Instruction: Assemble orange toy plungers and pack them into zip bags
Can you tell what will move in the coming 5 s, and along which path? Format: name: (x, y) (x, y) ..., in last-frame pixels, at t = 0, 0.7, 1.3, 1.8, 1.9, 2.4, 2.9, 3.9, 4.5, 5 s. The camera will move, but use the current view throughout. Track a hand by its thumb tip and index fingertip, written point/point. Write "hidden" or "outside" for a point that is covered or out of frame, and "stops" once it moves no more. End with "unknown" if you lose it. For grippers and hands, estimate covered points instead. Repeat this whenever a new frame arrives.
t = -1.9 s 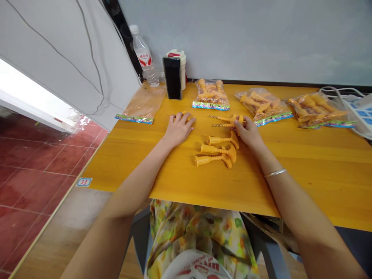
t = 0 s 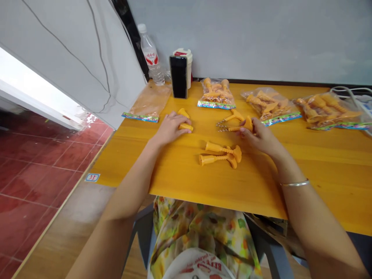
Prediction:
orange T-handle corkscrew: (233, 152) (233, 152) (233, 144) (225, 144) (229, 145) (254, 127) (241, 134) stops
orange T-handle corkscrew: (228, 158) (228, 158) (228, 158) (228, 158) (228, 158) (228, 158) (228, 158) (225, 146) (224, 155) (222, 156)
orange plastic sleeve: (212, 147) (213, 147) (210, 138) (200, 134) (173, 117) hidden hidden hidden hidden hidden
orange plastic sleeve: (207, 160) (207, 160) (207, 160) (207, 160) (207, 160) (207, 160) (207, 160) (199, 144) (183, 138) (182, 137)
left hand: (191, 130)/(189, 126) (208, 143)/(207, 133) (212, 142)/(215, 136) (198, 123)/(192, 130) (170, 105)/(167, 116) (184, 135)/(181, 131) (186, 133)/(183, 132) (206, 144)/(205, 141) (186, 131)/(189, 127) (192, 145)/(192, 121)

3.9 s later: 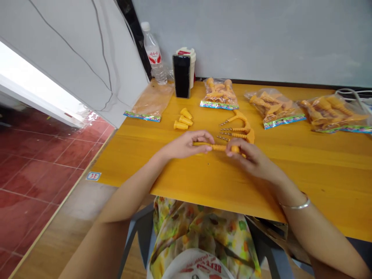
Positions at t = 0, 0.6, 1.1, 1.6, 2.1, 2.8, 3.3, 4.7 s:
orange T-handle corkscrew: (228, 148) (227, 156) (225, 157) (233, 157) (233, 157) (233, 157) (230, 158) (229, 162)
orange plastic sleeve: (202, 145) (186, 138) (184, 138) (184, 138) (184, 138) (184, 138) (184, 140) (212, 157)
left hand: (209, 145)/(208, 142) (188, 131)/(191, 127) (195, 145)/(194, 121) (192, 137)/(190, 118) (183, 126)/(178, 104) (170, 124)/(163, 107) (189, 151)/(182, 131) (217, 163)/(217, 155)
right hand: (231, 155)/(225, 153) (224, 168)/(225, 161) (225, 165)/(229, 163) (233, 149)/(234, 130) (240, 141)/(245, 122) (263, 135)/(270, 121) (242, 158)/(245, 142) (243, 167)/(230, 153)

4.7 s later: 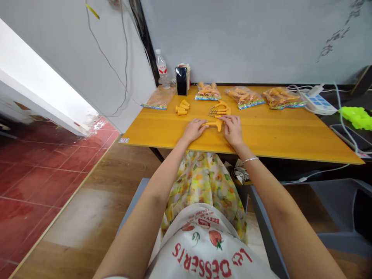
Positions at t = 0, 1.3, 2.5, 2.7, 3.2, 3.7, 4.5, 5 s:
orange T-handle corkscrew: (216, 124) (215, 128) (214, 126) (212, 124) (213, 125) (213, 126) (212, 137) (212, 137)
orange plastic sleeve: (181, 112) (181, 112) (181, 112) (181, 112) (181, 112) (181, 112) (182, 111) (191, 116)
orange plastic sleeve: (205, 125) (204, 129) (204, 128) (203, 127) (204, 128) (205, 128) (198, 134) (198, 134)
left hand: (209, 126)/(208, 124) (210, 130)/(205, 131) (208, 129)/(206, 129) (207, 128)/(205, 128) (207, 129)/(205, 129) (208, 129)/(205, 129) (185, 109)/(186, 108) (190, 119)/(190, 115)
right hand: (224, 123)/(216, 118) (215, 127)/(216, 132) (220, 121)/(217, 124) (214, 125)/(214, 126) (219, 123)/(216, 118) (214, 125)/(216, 135) (221, 123)/(219, 117) (213, 126)/(215, 125)

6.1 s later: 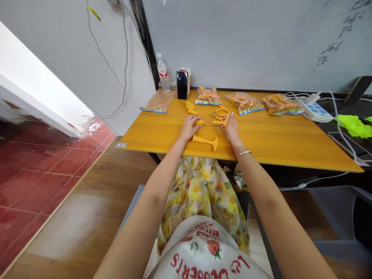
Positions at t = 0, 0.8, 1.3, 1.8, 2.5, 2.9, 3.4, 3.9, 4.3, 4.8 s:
orange T-handle corkscrew: (222, 122) (213, 123) (210, 121) (210, 122) (210, 121) (211, 125) (212, 126) (212, 126) (211, 126) (211, 133)
orange plastic sleeve: (199, 122) (200, 124) (198, 124) (199, 125) (198, 125) (201, 127) (201, 127) (200, 126) (201, 127) (200, 132)
left hand: (201, 124)/(202, 120) (205, 124)/(204, 121) (204, 125)/(202, 123) (203, 126)/(203, 124) (203, 125)/(202, 124) (204, 128)/(204, 125) (205, 129)/(203, 126) (206, 127)/(202, 125) (207, 129)/(203, 126) (208, 130)/(203, 131)
right hand: (234, 110)/(225, 119) (214, 119)/(214, 119) (212, 119)/(211, 128) (213, 120)/(215, 126) (214, 121)/(213, 120) (215, 118)/(213, 129) (209, 122)/(208, 125) unknown

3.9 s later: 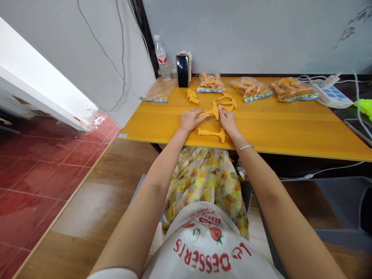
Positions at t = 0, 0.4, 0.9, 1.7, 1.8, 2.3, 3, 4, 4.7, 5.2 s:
orange T-handle corkscrew: (214, 114) (214, 114) (214, 122) (215, 126) stops
orange T-handle corkscrew: (228, 107) (228, 107) (225, 107) (218, 112) (218, 115) (221, 110) (211, 113) (216, 111) stops
orange plastic sleeve: (202, 115) (204, 116) (202, 120) (201, 128) stops
orange plastic sleeve: (194, 100) (194, 100) (194, 100) (196, 111) (195, 111) (196, 110) (201, 114) stops
left hand: (209, 116)/(205, 114) (209, 117)/(205, 115) (210, 118)/(206, 120) (195, 114)/(197, 109) (194, 113)/(197, 109) (197, 113)/(200, 108) (204, 115)/(204, 111) stops

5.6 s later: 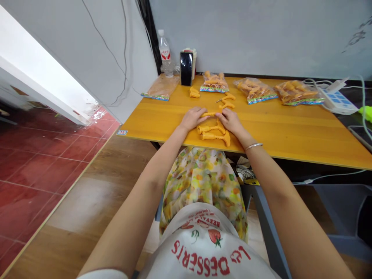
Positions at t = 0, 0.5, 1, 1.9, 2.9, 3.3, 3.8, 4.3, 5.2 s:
orange T-handle corkscrew: (228, 104) (228, 104) (229, 103) (223, 101) (220, 99) (215, 98) (221, 101) (219, 102) (217, 103)
orange plastic sleeve: (195, 95) (195, 95) (195, 95) (196, 97) (204, 99) (207, 102) (208, 104) stops
orange plastic sleeve: (206, 115) (205, 114) (201, 111) (198, 118) stops
left hand: (208, 116)/(206, 114) (208, 116)/(206, 114) (207, 113)/(203, 111) (201, 99)/(200, 97) (208, 102)/(208, 100) (212, 105)/(213, 104) (212, 107)/(213, 106) (210, 105)/(211, 105) (210, 108)/(209, 107)
right hand: (216, 112)/(216, 118) (217, 113)/(216, 111) (235, 101)/(228, 109) (223, 103)/(223, 103) (222, 103)/(219, 102) (215, 109)/(213, 103) (225, 99)/(220, 96) (222, 105)/(217, 100) (223, 102)/(220, 99)

